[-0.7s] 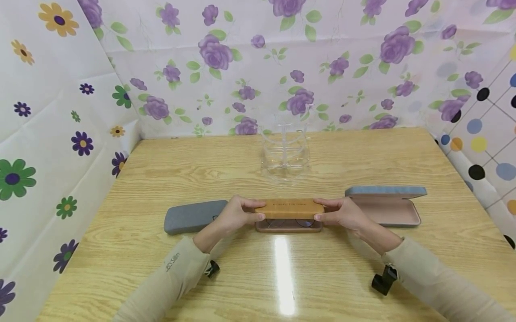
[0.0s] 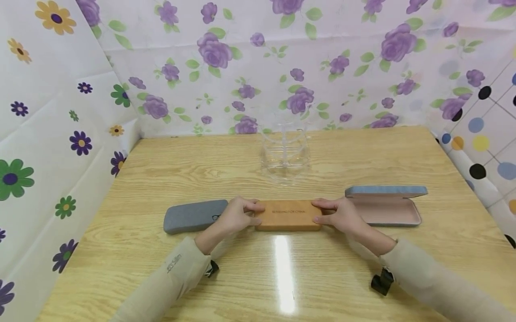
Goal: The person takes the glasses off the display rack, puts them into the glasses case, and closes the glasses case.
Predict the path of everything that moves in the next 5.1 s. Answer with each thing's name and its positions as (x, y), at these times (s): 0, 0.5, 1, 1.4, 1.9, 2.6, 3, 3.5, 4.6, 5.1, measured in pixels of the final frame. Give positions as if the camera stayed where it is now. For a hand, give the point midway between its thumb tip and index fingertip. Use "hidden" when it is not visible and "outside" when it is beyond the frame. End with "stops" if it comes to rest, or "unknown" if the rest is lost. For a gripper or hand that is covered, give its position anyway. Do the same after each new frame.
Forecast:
left hand: (262, 214) (260, 205) (254, 185) (254, 174) (252, 166) (256, 162) (258, 159) (258, 158) (255, 161) (253, 164)
right hand: (308, 209) (308, 203) (306, 185) (308, 169) (308, 159) (307, 155) (305, 155) (304, 155) (304, 157) (302, 161)

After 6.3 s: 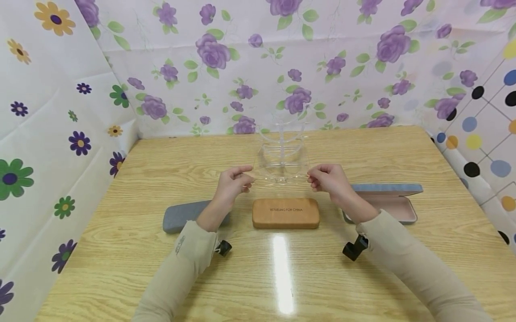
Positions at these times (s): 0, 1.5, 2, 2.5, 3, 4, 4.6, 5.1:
gold wire-frame glasses: (281, 180) (283, 199) stops
left hand: (251, 173) (250, 185) (251, 186) (253, 187) (257, 188) (260, 191) stops
right hand: (303, 172) (309, 190) stops

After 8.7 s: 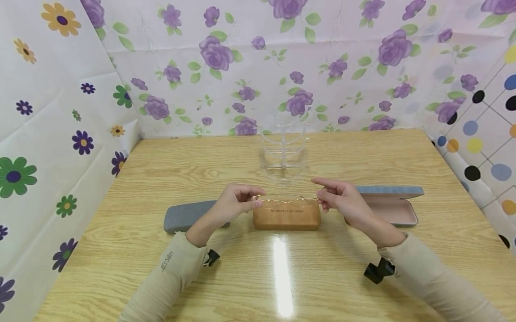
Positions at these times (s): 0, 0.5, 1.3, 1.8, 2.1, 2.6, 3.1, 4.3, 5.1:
gold wire-frame glasses: (286, 201) (286, 201) (285, 200) (285, 200) (284, 200) (284, 200) (285, 200) (295, 199) (313, 200)
left hand: (260, 198) (261, 197) (259, 197) (259, 196) (259, 196) (259, 195) (258, 196) (267, 195) (285, 198)
right hand: (309, 185) (309, 184) (307, 186) (306, 186) (305, 186) (305, 188) (305, 190) (316, 192) (335, 194)

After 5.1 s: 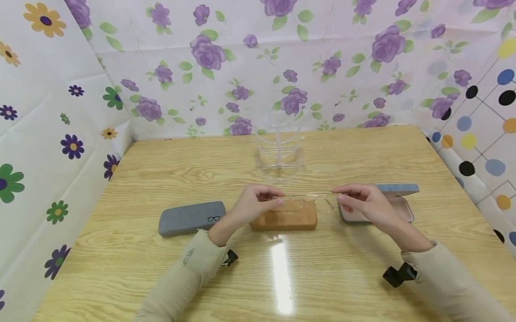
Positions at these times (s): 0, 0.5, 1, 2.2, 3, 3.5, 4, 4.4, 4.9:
gold wire-frame glasses: (308, 200) (317, 201) (328, 200) (355, 200) (369, 204) (374, 204) (377, 208) stops
left hand: (280, 199) (290, 201) (301, 198) (321, 197) (337, 202) (342, 203) stops
right hand: (331, 194) (341, 194) (352, 194) (376, 192) (390, 196) (396, 199) stops

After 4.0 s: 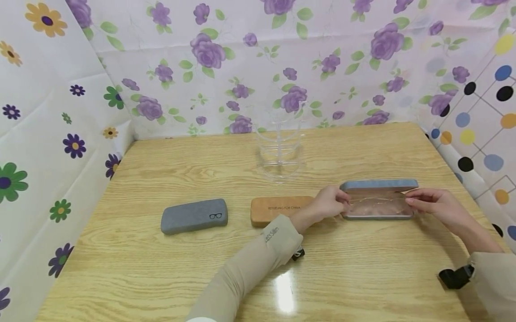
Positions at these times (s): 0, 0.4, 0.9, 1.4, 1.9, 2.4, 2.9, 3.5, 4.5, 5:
left hand: (345, 203) (346, 203) (345, 202) (345, 200) (340, 189) (347, 182) (348, 186) (351, 195) (348, 197) (344, 193)
right hand: (398, 198) (397, 197) (397, 197) (400, 198) (407, 189) (404, 183) (403, 186) (402, 193) (403, 195) (393, 189)

